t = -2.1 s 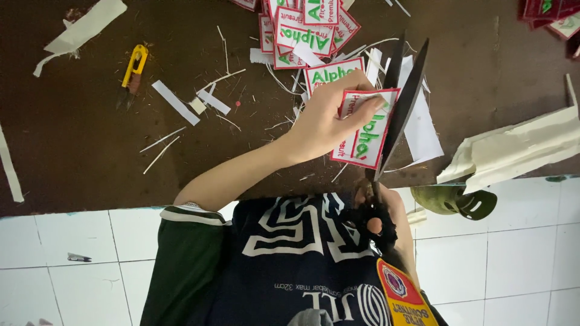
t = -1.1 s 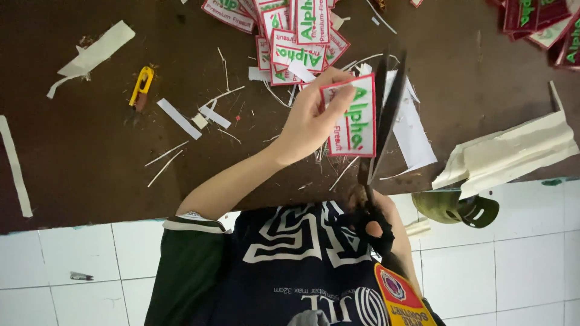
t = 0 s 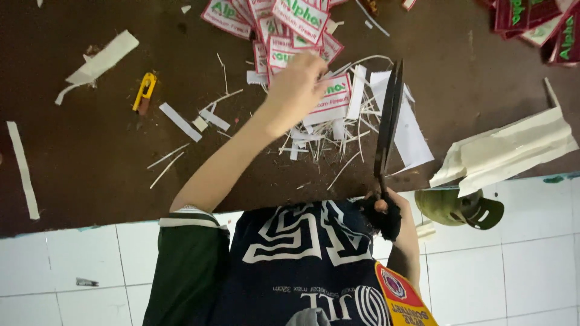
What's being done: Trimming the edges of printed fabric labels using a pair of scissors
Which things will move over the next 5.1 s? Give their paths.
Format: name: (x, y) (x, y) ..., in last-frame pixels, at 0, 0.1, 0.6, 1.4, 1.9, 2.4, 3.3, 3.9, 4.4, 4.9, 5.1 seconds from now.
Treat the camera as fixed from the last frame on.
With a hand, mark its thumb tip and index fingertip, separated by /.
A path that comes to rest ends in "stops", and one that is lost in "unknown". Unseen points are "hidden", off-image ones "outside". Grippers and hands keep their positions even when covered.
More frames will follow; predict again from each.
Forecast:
large black scissors: (383, 161) (383, 162) (380, 165) (359, 163) (357, 161) (358, 159) (358, 158) (364, 157) stops
red-bordered Alpha fabric label: (330, 94) (330, 96) (329, 97) (331, 68) (336, 74) (334, 75) (341, 84) (348, 96) (337, 104) (342, 117) (342, 118)
left hand: (333, 82)/(324, 76) (325, 111)/(322, 87) (324, 112)/(318, 93) (346, 94)/(340, 97) (354, 98)/(348, 101) (352, 99)/(349, 99) (355, 109)/(356, 106) (363, 121)/(361, 119) (350, 96)/(346, 99) (356, 111)/(355, 112) (357, 111)/(356, 112)
right hand: (381, 202)/(367, 204) (367, 202)/(362, 207) (361, 199)/(363, 207) (364, 231)/(340, 205) (361, 225)/(343, 210) (363, 225)/(350, 215) (359, 221)/(349, 215) (358, 212)/(355, 213) (357, 222)/(355, 217) (364, 221)/(354, 210) (361, 218)/(355, 211)

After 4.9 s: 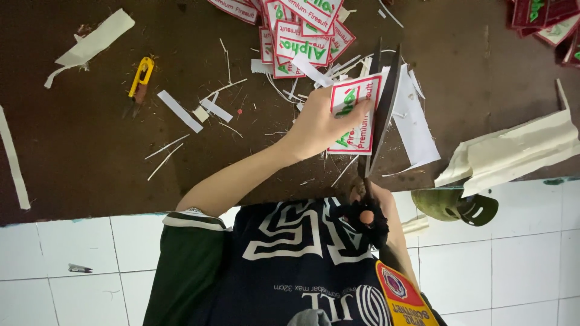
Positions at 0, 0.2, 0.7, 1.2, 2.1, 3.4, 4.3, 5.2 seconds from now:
large black scissors: (370, 154) (369, 154) (369, 149) (365, 162) (345, 164) (347, 163) (351, 157) (366, 159)
red-bordered Alpha fabric label: (353, 115) (353, 115) (354, 111) (324, 87) (297, 126) (299, 125) (312, 141) (350, 70)
left hand: (366, 107)/(364, 108) (367, 107)/(365, 107) (361, 100)/(362, 96) (334, 69)/(325, 77) (323, 118)/(291, 110) (325, 108)/(297, 111) (334, 126)/(329, 129) (345, 75)/(345, 63)
right hand: (368, 220)/(357, 208) (364, 216)/(357, 208) (352, 202)/(360, 209) (377, 226)/(349, 211) (365, 230)/(351, 221) (347, 218)/(360, 220) (352, 216)/(357, 221) (371, 230)/(346, 208)

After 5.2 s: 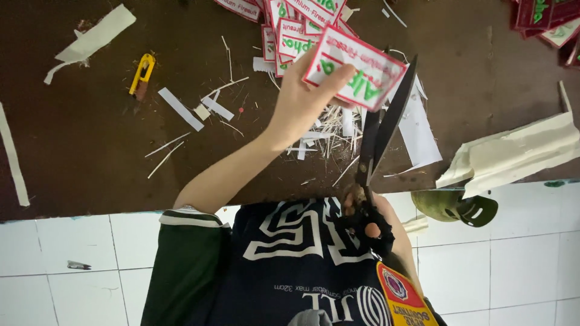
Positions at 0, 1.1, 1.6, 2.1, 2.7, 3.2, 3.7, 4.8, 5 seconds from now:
large black scissors: (368, 159) (368, 156) (369, 155) (368, 154) (367, 149) (373, 147) (368, 148) (364, 158) (363, 158)
red-bordered Alpha fabric label: (354, 69) (341, 91) (343, 93) (341, 95) (338, 95) (320, 76) (325, 78) (337, 79) (340, 83)
left hand: (349, 74)/(349, 62) (361, 100)/(359, 110) (362, 103)/(363, 110) (361, 107)/(366, 112) (361, 113)/(369, 113) (323, 84)/(340, 97) (332, 68)/(348, 58) (340, 94)/(352, 82) (350, 95)/(352, 90)
right hand: (373, 230)/(347, 208) (371, 228)/(349, 204) (370, 230)/(349, 203) (372, 229)/(349, 205) (356, 208)/(362, 213) (354, 201)/(365, 213) (358, 203)/(369, 211) (370, 226)/(347, 212) (370, 233)/(346, 213)

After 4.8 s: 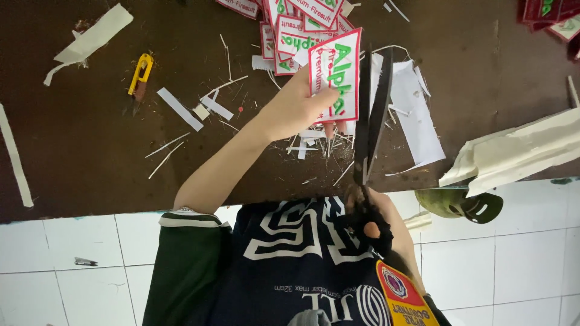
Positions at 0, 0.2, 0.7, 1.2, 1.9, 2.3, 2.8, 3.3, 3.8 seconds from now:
large black scissors: (364, 158) (362, 158) (363, 158) (364, 157) (363, 153) (364, 155) (376, 156) (372, 162) (362, 161)
red-bordered Alpha fabric label: (335, 78) (339, 83) (341, 89) (345, 92) (344, 91) (345, 93) (362, 123) (338, 85) (340, 83)
left hand: (338, 93)/(351, 81) (349, 95)/(352, 89) (354, 99)/(356, 95) (353, 100)/(356, 95) (358, 105)/(359, 101) (356, 96)/(361, 97) (371, 125)/(373, 129) (355, 102)/(356, 97) (360, 107)/(355, 102)
right hand: (370, 228)/(348, 212) (370, 234)/(346, 213) (364, 234)/(349, 211) (362, 231)/(354, 215) (351, 213)/(362, 215) (358, 221)/(358, 213) (366, 221)/(361, 212) (373, 236)/(353, 214) (367, 237)/(350, 215)

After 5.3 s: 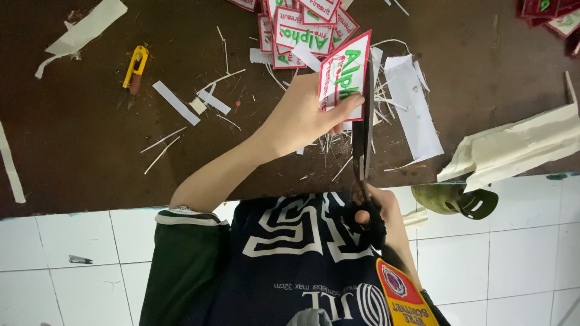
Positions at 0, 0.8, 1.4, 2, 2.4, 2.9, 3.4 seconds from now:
large black scissors: (362, 152) (489, 107) (503, 72) (477, 64) (488, 84) stops
red-bordered Alpha fabric label: (344, 78) (311, 92) (275, 132) (258, 141) (219, 150) (190, 170) (199, 169)
heap of white trimmings: (337, 134) (337, 134) (337, 134) (337, 134) (339, 98) (269, 153) (317, 135)
long white offcut strip: (176, 102) (176, 102) (176, 102) (176, 102) (176, 102) (176, 102) (323, 93)
left hand: (358, 101)/(352, 100) (329, 106)/(314, 126) (288, 140)/(285, 154) (272, 144)/(270, 146) (235, 150)/(236, 155) (202, 162)/(209, 169) (213, 159)/(213, 156)
right hand: (355, 219)/(361, 214) (453, 128)/(476, 154) (482, 99)/(501, 110) (457, 100)/(493, 94) (348, 149)/(349, 102) (276, 166)/(270, 129) (347, 174)/(338, 124)

